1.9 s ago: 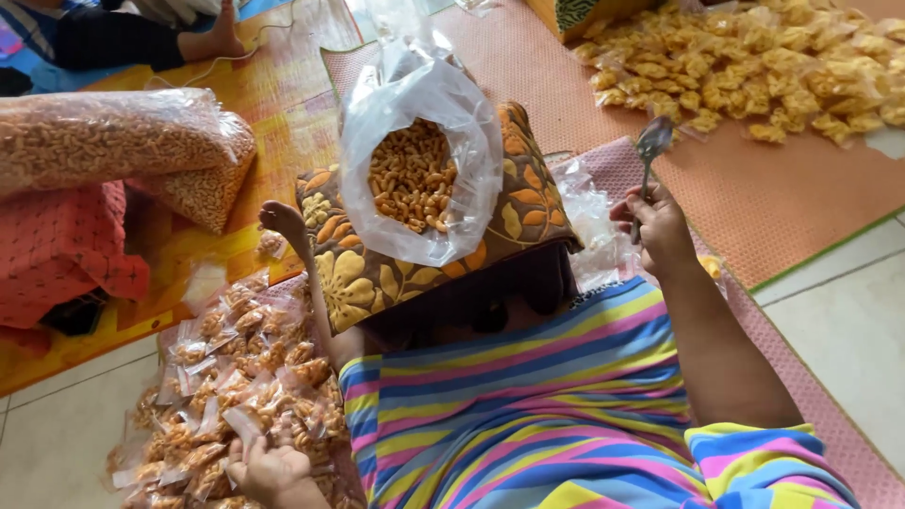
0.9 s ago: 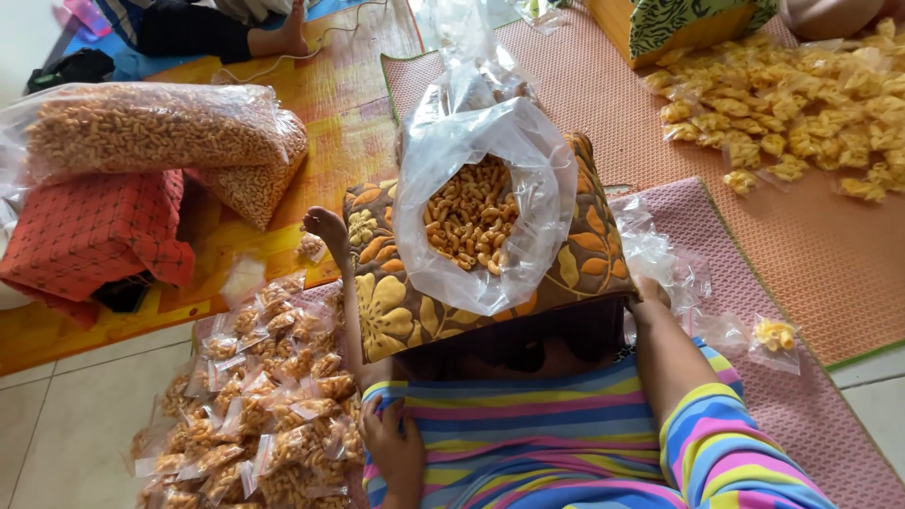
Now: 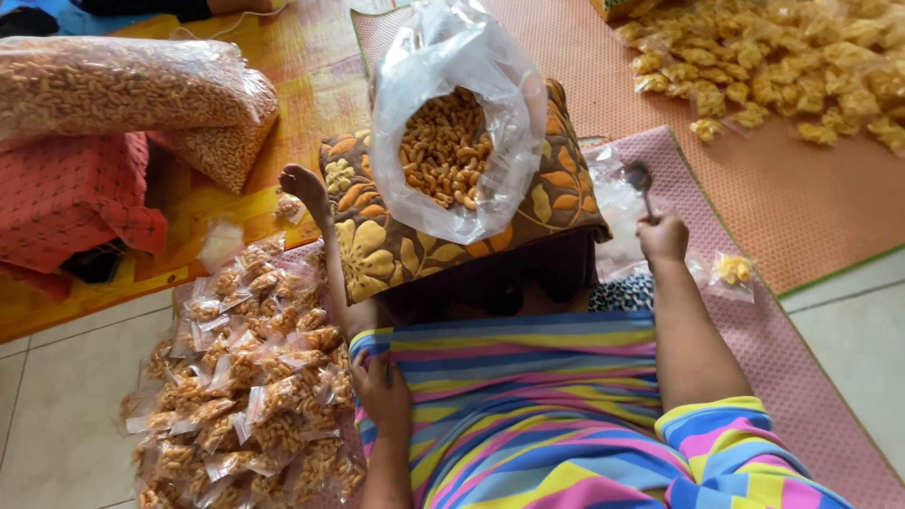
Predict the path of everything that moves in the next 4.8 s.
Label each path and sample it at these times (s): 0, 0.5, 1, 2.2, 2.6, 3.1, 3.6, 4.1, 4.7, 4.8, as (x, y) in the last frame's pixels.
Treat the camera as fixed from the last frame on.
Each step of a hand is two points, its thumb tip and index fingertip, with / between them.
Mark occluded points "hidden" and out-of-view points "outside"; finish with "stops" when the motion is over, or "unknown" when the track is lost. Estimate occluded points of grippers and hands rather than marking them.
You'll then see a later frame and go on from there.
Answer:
metal spoon: (643, 191) (698, 228) (536, 341) (516, 337) (510, 343) (557, 287) (568, 277) (488, 203) (451, 160) (453, 154)
small clear zip bag: hidden (610, 268) (529, 369) (517, 360) (518, 356) (499, 350) (496, 354) (450, 376) (425, 382) (429, 380)
left hand: (394, 365)/(389, 357) (469, 347)/(467, 329) (519, 376)/(527, 357) (513, 365)/(512, 365) (524, 385)/(518, 369) (511, 390)/(505, 381) (493, 394)/(484, 393) (460, 400)/(443, 408) (451, 402)/(418, 362) (457, 399)/(418, 350)
right hand: (641, 227)/(641, 223) (649, 275)/(645, 260) (550, 362)/(545, 356) (521, 368)/(524, 370) (535, 353)/(535, 349) (543, 322)/(525, 312) (535, 338)/(516, 303) (543, 225)/(525, 208) (481, 175)/(488, 167) (481, 155)/(488, 152)

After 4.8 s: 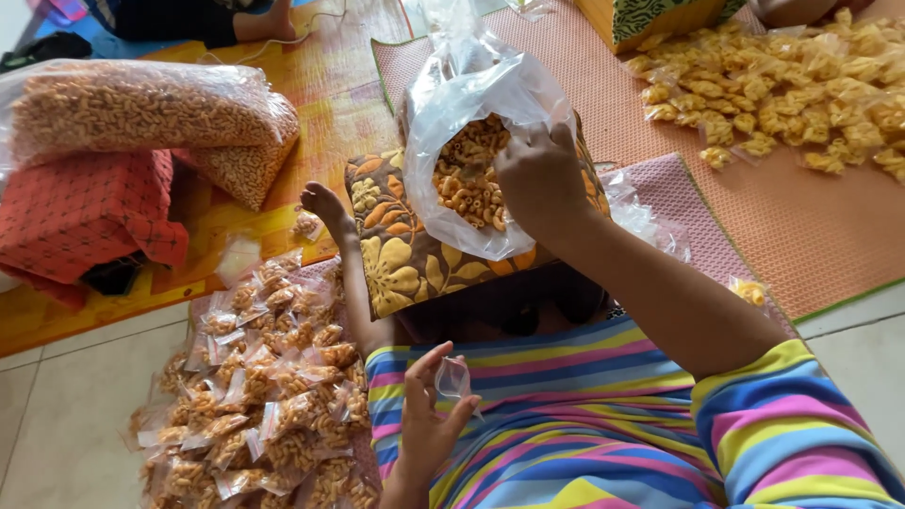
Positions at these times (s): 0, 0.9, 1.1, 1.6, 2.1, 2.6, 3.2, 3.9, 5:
metal spoon: (485, 164) (506, 197) (509, 199) (520, 195) (524, 270) (517, 297) (511, 182) (481, 205) (509, 290)
small clear zip bag: (454, 380) (452, 376) (459, 366) (455, 294) (466, 307) (502, 315) (472, 307) (467, 300) (492, 308)
left hand: (480, 401)/(443, 350) (479, 396)/(438, 349) (484, 384)/(441, 336) (487, 304)/(430, 252) (486, 320)/(442, 253) (520, 329)/(485, 264) (499, 312)/(441, 264) (492, 306)/(430, 261) (513, 318)/(465, 262)
right hand: (511, 166)/(519, 164) (524, 195)/(534, 195) (546, 205)/(540, 199) (558, 200)/(555, 203) (574, 251)/(574, 253) (548, 290)/(552, 293) (541, 183)/(547, 190) (513, 214)/(511, 207) (553, 283)/(555, 285)

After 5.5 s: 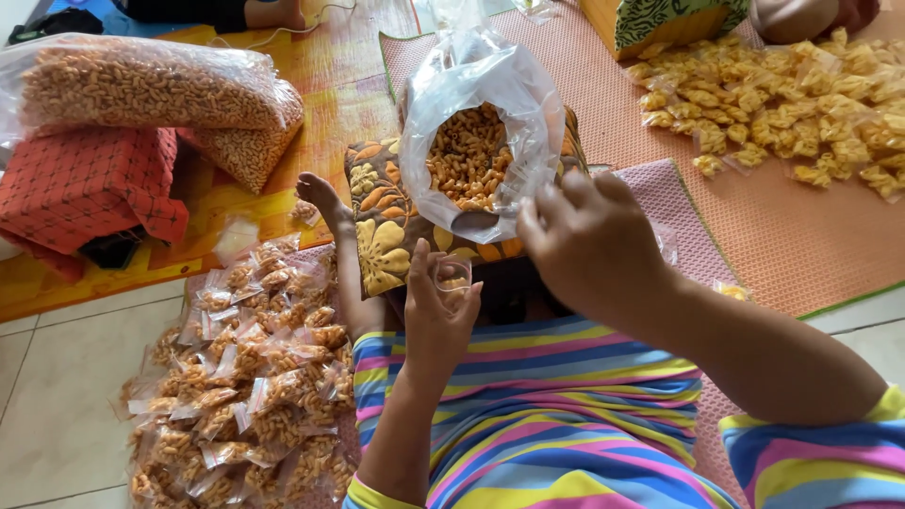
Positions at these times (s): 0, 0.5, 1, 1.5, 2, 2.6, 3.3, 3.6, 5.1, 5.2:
metal spoon: (492, 221) (492, 199) (492, 184) (507, 195) (501, 274) (520, 291) (527, 282) (531, 279) (499, 180) (491, 182)
small clear zip bag: (452, 286) (451, 280) (454, 276) (458, 277) (484, 289) (505, 318) (493, 307) (493, 312) (464, 311) (457, 307)
left hand: (481, 286)/(421, 242) (480, 286)/(424, 239) (483, 285)/(429, 236) (487, 285)/(428, 237) (510, 301)/(458, 244) (517, 328)/(518, 340) (518, 335)/(510, 297) (516, 344)/(513, 295) (495, 333)/(485, 300) (485, 328)/(474, 289)
right hand: (538, 212)/(534, 213) (494, 199)/(499, 190) (515, 191)/(521, 186) (552, 193)/(549, 196) (530, 263)/(528, 267) (550, 267)/(558, 283) (554, 264)/(570, 282) (570, 268)/(574, 265) (530, 172)/(527, 179) (520, 180)/(521, 181)

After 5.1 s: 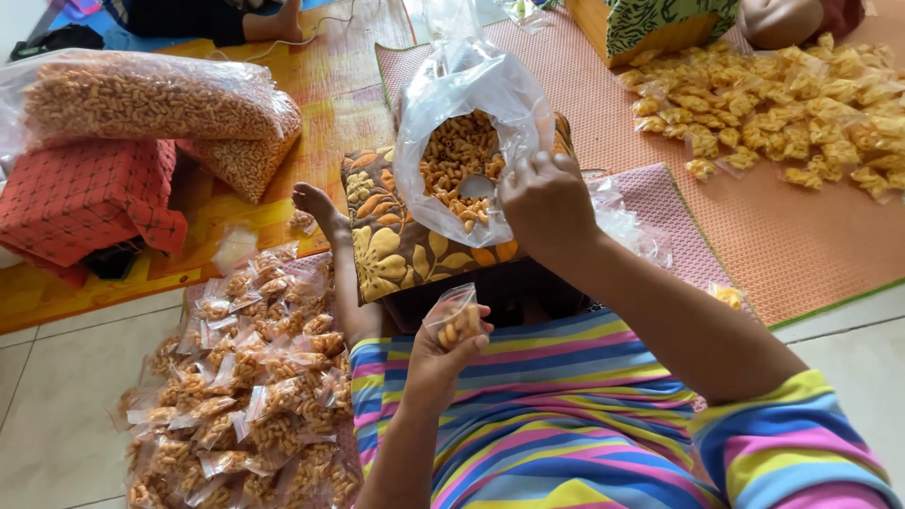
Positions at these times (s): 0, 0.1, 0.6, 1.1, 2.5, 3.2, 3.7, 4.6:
metal spoon: (486, 188) (480, 190) (473, 200) (501, 224) (479, 298) (506, 296) (511, 288) (493, 292)
small clear zip bag: (455, 320) (448, 316) (450, 303) (455, 301) (487, 335) (473, 325) (471, 323) (489, 326)
left hand: (487, 341)/(476, 308) (476, 336)/(465, 297) (463, 323)/(460, 282) (491, 308)/(465, 278) (517, 359)/(508, 348) (507, 348)/(491, 315) (503, 343)/(491, 316) (489, 338)/(491, 312)
right hand: (517, 180)/(515, 187) (508, 188)/(509, 188) (510, 206)/(507, 202) (546, 215)/(541, 220) (508, 303)/(509, 307) (561, 281)/(550, 284) (556, 271)/(555, 278) (507, 306)/(506, 303)

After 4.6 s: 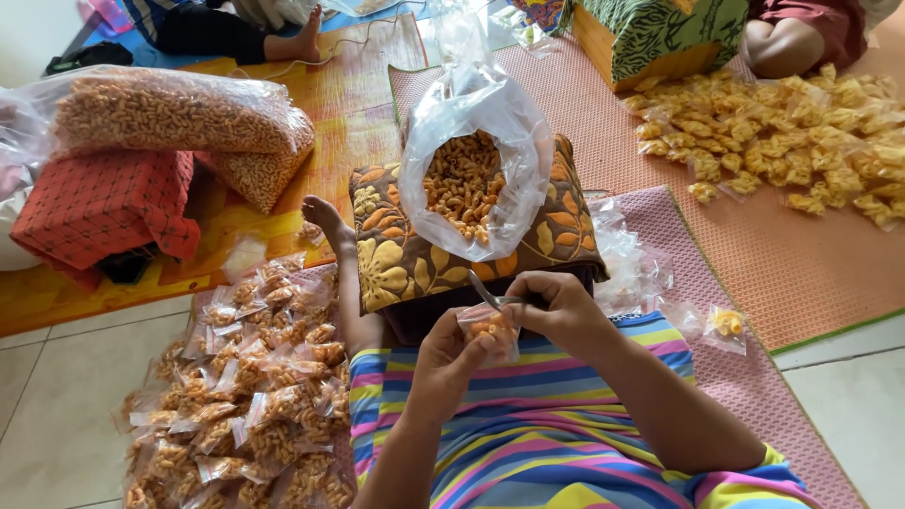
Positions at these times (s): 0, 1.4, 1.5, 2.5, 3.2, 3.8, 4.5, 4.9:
metal spoon: (493, 300) (500, 318) (502, 319) (503, 340) (490, 338) (500, 345) hidden hidden
small clear zip bag: (488, 332) (478, 345) (479, 347) (486, 359) (483, 365) (483, 373) (316, 368) (316, 368)
left hand: (488, 343)/(490, 319) (458, 338)/(453, 338) (459, 338)/(454, 337) (478, 350)/(473, 342) (480, 348)/(481, 339) (476, 361)/(463, 364) (369, 377)/(340, 357) (423, 376)/(418, 375)
right hand: (506, 314)/(505, 311) (511, 332)/(513, 327) (512, 332)/(512, 327) (491, 348)/(496, 343) (488, 346)/(493, 344) (508, 351)/(508, 348) (594, 273)/(597, 284) (595, 270)/(607, 283)

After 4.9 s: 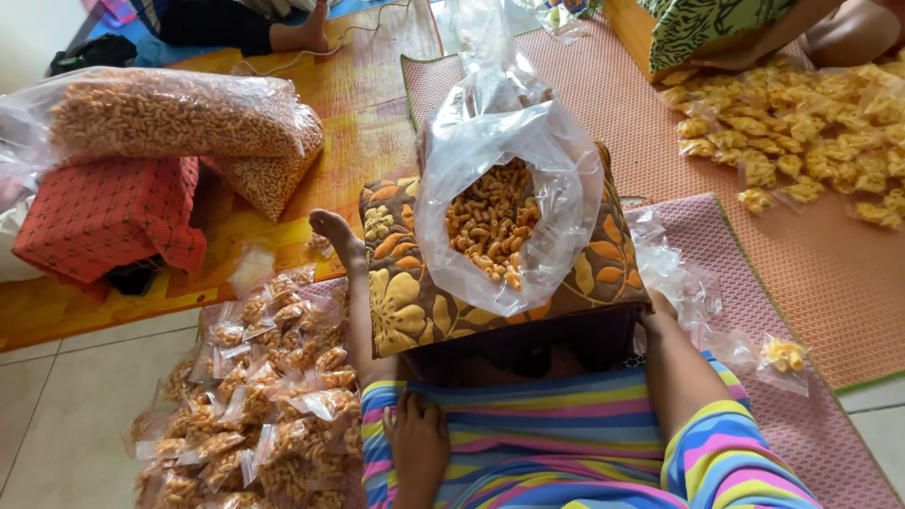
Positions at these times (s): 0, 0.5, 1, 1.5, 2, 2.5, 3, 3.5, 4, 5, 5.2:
metal spoon: hidden hidden (684, 257) (754, 270) (570, 366) (585, 372) (529, 384) (542, 376) (506, 395) (488, 428) (497, 409)
small clear zip bag: hidden hidden (659, 309) (713, 318) (581, 406) (555, 443) (521, 423) (520, 422) (519, 429) (512, 435) (511, 428)
left hand: (442, 419)/(437, 417) (441, 423)/(434, 416) (445, 429)/(437, 418) (498, 415)/(501, 394) (576, 436)/(575, 397) (529, 471)/(546, 424) (506, 446)/(513, 412) (502, 446)/(501, 404) (528, 457)/(515, 416) (514, 444)/(507, 425) (516, 443)/(512, 425)
right hand: (629, 289)/(642, 301) (639, 310)/(652, 310) (676, 290)/(684, 293) (726, 313)/(722, 315) (583, 409)/(576, 400) (587, 414)/(571, 407) (549, 421)/(546, 417) (554, 412)/(543, 411) (527, 425)/(533, 425) (520, 445)/(520, 442) (520, 444)/(523, 445)

